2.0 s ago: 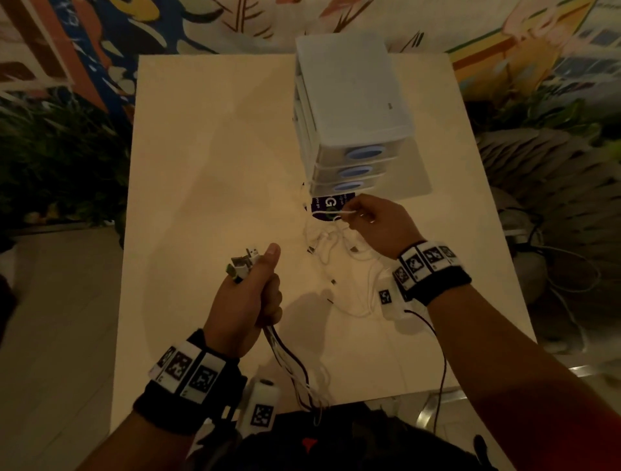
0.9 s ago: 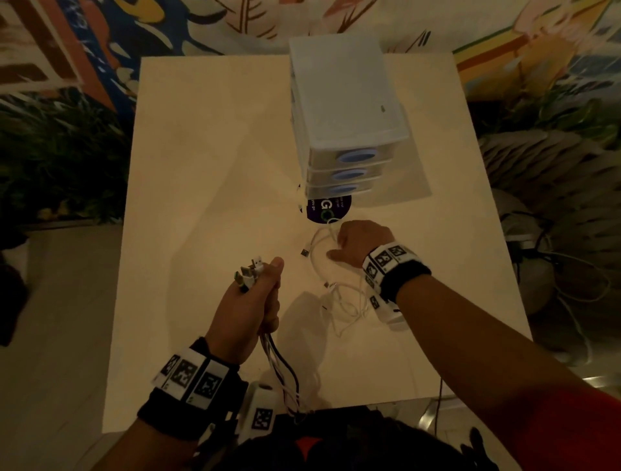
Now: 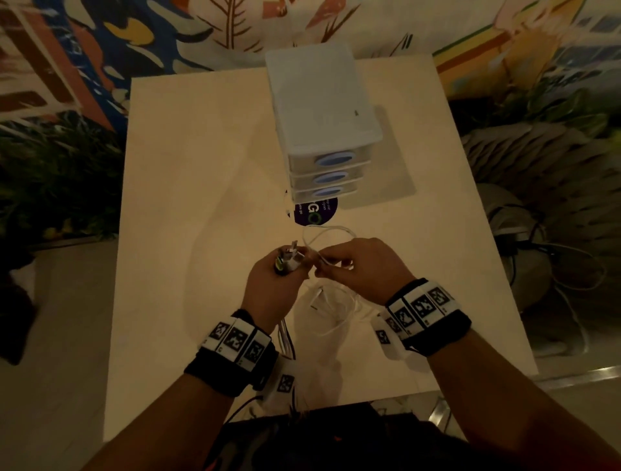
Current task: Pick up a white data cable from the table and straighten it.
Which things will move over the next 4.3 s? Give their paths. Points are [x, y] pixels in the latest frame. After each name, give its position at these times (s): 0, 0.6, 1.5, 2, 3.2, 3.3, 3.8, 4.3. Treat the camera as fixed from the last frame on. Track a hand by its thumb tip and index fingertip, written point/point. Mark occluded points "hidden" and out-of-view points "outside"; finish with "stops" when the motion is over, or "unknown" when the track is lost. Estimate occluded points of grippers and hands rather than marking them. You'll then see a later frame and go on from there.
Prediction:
bundle of black and white data cables: [284, 332] [262, 320] [247, 315] [254, 320] [251, 337] [259, 342] [267, 350] [288, 370]
white USB data cable: [325, 236] [323, 233] [327, 229] [320, 235] [297, 177] [298, 182] [322, 178] [359, 247]
left hand: [308, 252]/[310, 254] [257, 245]/[266, 255] [230, 239]/[240, 251] [232, 240]/[248, 250] [252, 249]/[255, 264] [266, 250]/[268, 263] [277, 255]/[280, 229] [316, 290]/[330, 291]
right hand: [314, 264]/[313, 265] [365, 249]/[365, 245] [388, 270]/[382, 268] [382, 239]/[384, 235] [334, 163]/[331, 204] [330, 170]/[326, 212] [385, 165]/[362, 224] [405, 189]/[394, 251]

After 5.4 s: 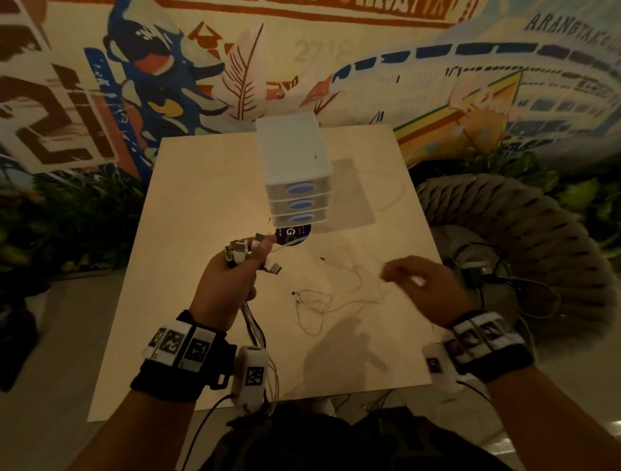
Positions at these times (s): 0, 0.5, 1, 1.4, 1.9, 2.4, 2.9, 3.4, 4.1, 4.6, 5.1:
bundle of black and white data cables: [247, 313] [237, 316] [243, 329] [256, 333] [254, 322] [266, 318] [269, 327] [291, 300] [281, 284] [293, 298] [268, 314]
white USB data cable: [335, 233] [285, 300] [294, 319] [294, 315] [300, 292] [278, 302] hidden hidden hidden hidden hidden
left hand: [261, 239]/[273, 237] [243, 234]/[256, 240] [276, 255]/[289, 264] [300, 262]/[307, 279] [280, 234]/[284, 273] [287, 231]/[301, 249] [286, 268]/[294, 277] [291, 232]/[299, 228] [252, 199]/[267, 207] [259, 196]/[275, 207] [268, 232]/[281, 244]
right hand: [388, 272]/[382, 273] [469, 415]/[458, 400] [414, 458]/[410, 430] [309, 252]/[300, 244] [302, 237]/[299, 234] [297, 247]/[310, 232] [253, 248]/[239, 222] [267, 273]/[275, 296] [322, 335]/[344, 349] [387, 410]/[396, 423] [385, 418]/[389, 411]

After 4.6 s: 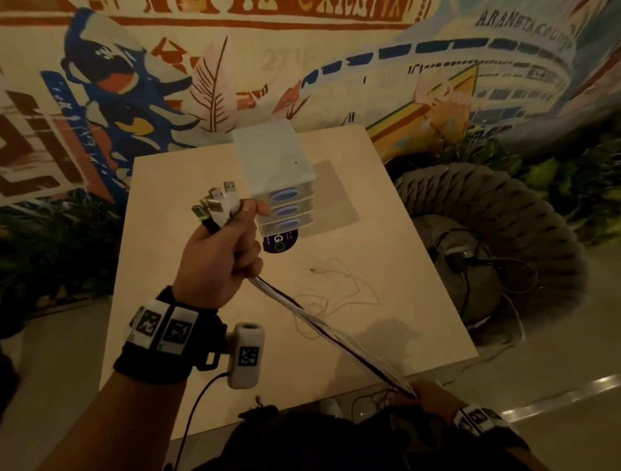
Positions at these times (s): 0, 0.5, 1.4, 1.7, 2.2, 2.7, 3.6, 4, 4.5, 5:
bundle of black and white data cables: [291, 304] [270, 322] [226, 355] [229, 345] [248, 325] [284, 301] [233, 291] [253, 288] [269, 311] [275, 326]
white USB data cable: [346, 285] [346, 285] [346, 285] [328, 280] [328, 239] [335, 207] [294, 253] [300, 312] [226, 350] hidden
left hand: [248, 208]/[266, 216] [261, 242]/[276, 252] [222, 286]/[237, 294] [229, 280]/[242, 286] [250, 259]/[267, 262] [287, 221]/[308, 223] [194, 204]/[218, 218] [214, 200]/[234, 224] [301, 235]/[293, 247] [279, 296]/[284, 270]
right hand: [394, 400]/[403, 412] [393, 408]/[396, 401] [324, 278]/[332, 269] [327, 274]/[336, 272] [356, 216]/[353, 202] [320, 240]/[335, 234] [406, 267]/[404, 282] [398, 371]/[388, 380] [342, 276]/[341, 228] [214, 248]/[202, 249]

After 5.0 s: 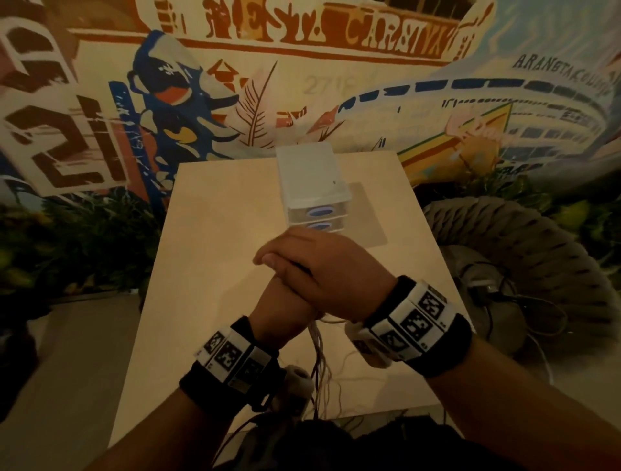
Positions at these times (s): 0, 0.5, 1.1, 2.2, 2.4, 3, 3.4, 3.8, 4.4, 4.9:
bundle of black and white data cables: [315, 335] [320, 320] [315, 323] [270, 340] [264, 336] [304, 330] [308, 335] [306, 328] [307, 318] [288, 305]
short white data cable: [341, 309] [341, 309] [341, 309] [333, 305] [337, 298] [356, 275] [366, 276] [356, 263] [352, 279] [355, 287]
left hand: [317, 307]/[323, 282] [313, 230]/[333, 235] [304, 236]/[321, 243] [263, 273]/[277, 276] [260, 271]/[273, 273] [321, 268]/[333, 274] [332, 275]/[341, 278] [321, 261]/[337, 268] [309, 249]/[320, 262] [271, 234]/[289, 243]
right hand: [273, 254]/[260, 254] [293, 300]/[283, 291] [359, 387]/[381, 409] [329, 308]/[334, 302] [336, 302]/[342, 304] [357, 291]/[358, 288] [364, 276]/[368, 274] [356, 270]/[355, 266] [351, 288]/[350, 298] [415, 323]/[418, 341]

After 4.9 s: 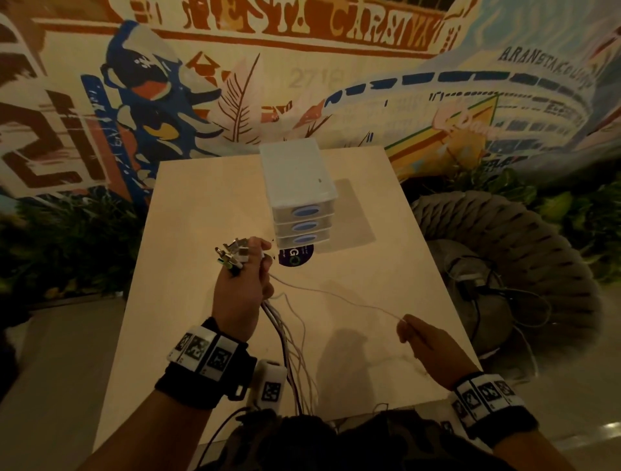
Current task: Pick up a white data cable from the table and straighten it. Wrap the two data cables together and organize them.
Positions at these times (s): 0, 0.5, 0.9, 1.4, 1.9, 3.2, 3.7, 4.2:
bundle of black and white data cables: [272, 314] [293, 321] [280, 319] [313, 328] [298, 311] [317, 327] [334, 350] [302, 329]
short white data cable: [338, 296] [346, 343] [334, 359] [378, 365] hidden hidden hidden hidden
left hand: [252, 240]/[271, 249] [279, 234]/[295, 254] [288, 232]/[268, 251] [338, 236]/[360, 247] [251, 197]/[260, 247] [321, 231]/[292, 269] [356, 277]/[347, 291] [321, 235]/[323, 257]
right hand: [403, 324]/[406, 342] [364, 389]/[363, 409] [355, 407]/[358, 420] [348, 325]/[340, 236] [298, 339]/[330, 359] [392, 424]/[379, 404] [319, 268]/[297, 185] [273, 246]/[262, 142]

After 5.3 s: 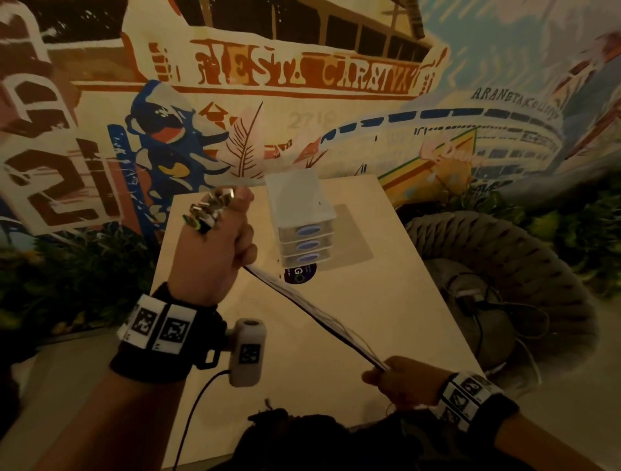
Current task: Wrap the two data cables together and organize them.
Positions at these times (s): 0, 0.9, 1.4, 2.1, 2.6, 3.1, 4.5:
bundle of black and white data cables: [296, 299] [341, 337] [306, 304] [318, 308] [291, 290] [329, 294] [347, 315]
left hand: [244, 192]/[249, 203] [376, 255]/[369, 266] [298, 232]/[291, 241] [341, 229]/[331, 243] [287, 230]/[280, 237] [297, 281]/[301, 281] [318, 292]/[319, 271]
right hand: [356, 375]/[385, 384] [309, 331]/[285, 304] [299, 323]/[336, 330] [311, 309]/[287, 288] [302, 290]/[315, 312] [315, 280]/[332, 290] [320, 301]/[328, 312]

